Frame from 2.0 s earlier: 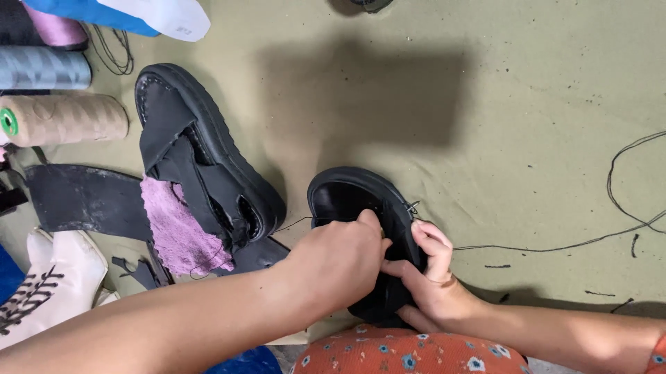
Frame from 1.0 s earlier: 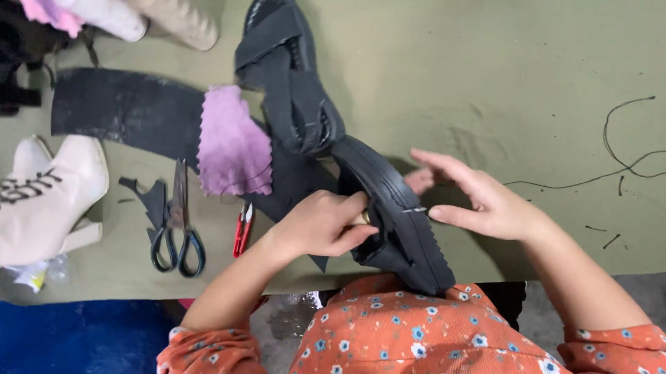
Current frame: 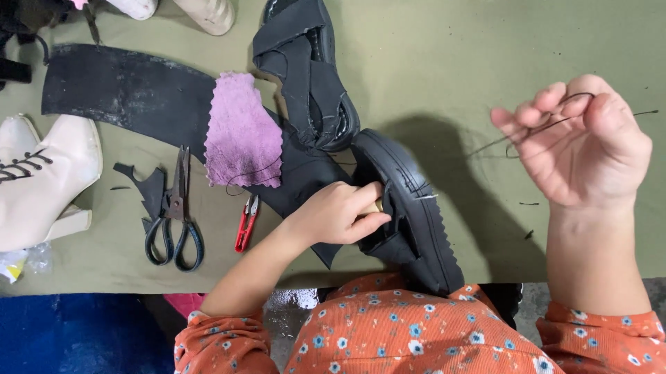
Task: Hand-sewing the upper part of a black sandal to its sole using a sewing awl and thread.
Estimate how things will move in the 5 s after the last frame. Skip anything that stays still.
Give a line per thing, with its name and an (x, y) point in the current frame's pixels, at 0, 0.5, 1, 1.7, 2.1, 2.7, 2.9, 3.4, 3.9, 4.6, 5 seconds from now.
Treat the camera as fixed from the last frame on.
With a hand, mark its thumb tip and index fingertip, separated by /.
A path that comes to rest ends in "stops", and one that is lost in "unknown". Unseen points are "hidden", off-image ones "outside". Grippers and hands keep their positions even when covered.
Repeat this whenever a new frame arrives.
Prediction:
black sandal: (410, 213) (418, 211) (425, 213) (428, 215) (428, 212) (431, 210) (433, 207) (454, 201) (455, 199) (447, 195) (444, 193)
sewing awl: (373, 207) (388, 205) (397, 211) (400, 213) (399, 211) (408, 209) (415, 204) (445, 205) (437, 208) (424, 196) hidden
long black thread: (557, 116) (580, 156) (568, 156) (563, 157) (560, 156) (543, 158) (539, 159) (539, 164) (540, 163) (541, 166) (540, 170)
left hand: (385, 216)/(364, 208) (398, 215)/(375, 209) (405, 221)/(381, 215) (409, 224)/(384, 218) (410, 221)/(384, 217) (420, 221)/(405, 219) (426, 204)/(409, 214) (452, 212)/(441, 173) (436, 223)/(446, 172) (423, 200)/(443, 165) (428, 190)/(451, 159)
right hand: (598, 109)/(568, 112) (462, 170)/(458, 163) (470, 194)/(481, 172) (475, 207)/(486, 184) (471, 207)/(475, 184) (472, 196)/(474, 186) (438, 237)/(448, 206) (448, 219)/(485, 225) (451, 217)/(495, 225) (449, 217)/(465, 216) (444, 211)/(454, 206)

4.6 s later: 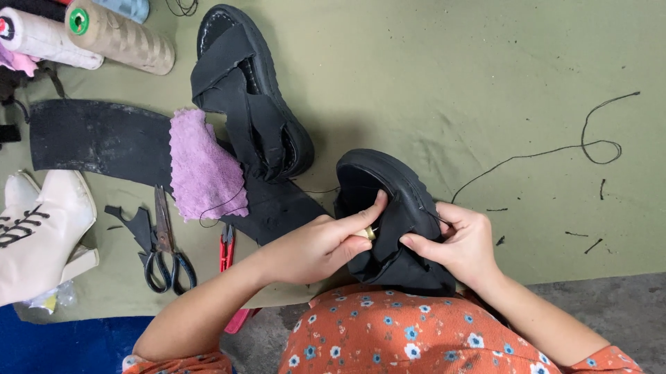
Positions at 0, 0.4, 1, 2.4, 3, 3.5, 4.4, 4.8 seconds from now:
black sandal: (400, 220) (400, 215) (394, 213) (402, 212) (407, 204) (404, 203) (391, 210) (383, 216)
sewing awl: (365, 234) hidden hidden hidden (381, 202) (376, 197) (365, 197) (355, 202)
left hand: (364, 239)/(384, 197) (372, 224)/(394, 188) (366, 226)/(383, 189) (381, 216)/(387, 182) (381, 210)/(398, 177) (371, 200)/(394, 172) (359, 206)/(375, 172) (343, 208)/(363, 180)
right hand: (412, 236)/(428, 234) (410, 227)/(421, 220) (398, 227)/(432, 230) (418, 230)/(424, 223) (423, 227)/(451, 224) (424, 223)/(438, 206) (397, 200)/(449, 144) (390, 205)/(429, 162)

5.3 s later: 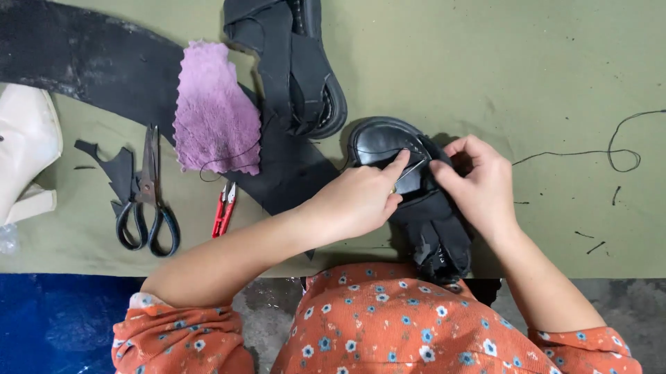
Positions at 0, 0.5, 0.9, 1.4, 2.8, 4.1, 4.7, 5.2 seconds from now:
sewing awl: (401, 180) (397, 182) (393, 183) (395, 151) (374, 174) (389, 141) stops
long black thread: (552, 154) (552, 154) (552, 154) (565, 160) (567, 156) (563, 157) (560, 157) (558, 156)
left hand: (393, 197)/(403, 155) (404, 188)/(410, 156) (386, 192)/(409, 158) (381, 171)/(389, 138) (366, 186)/(372, 166) (412, 157)/(398, 138) (404, 152)/(395, 159) (400, 154)/(391, 164)
right hand: (428, 166)/(446, 160) (435, 168)/(447, 162) (439, 167)/(450, 159) (429, 157)/(431, 150) (427, 159)/(430, 154) (428, 151)/(433, 145) (431, 150)/(424, 155) (424, 158)/(423, 153)

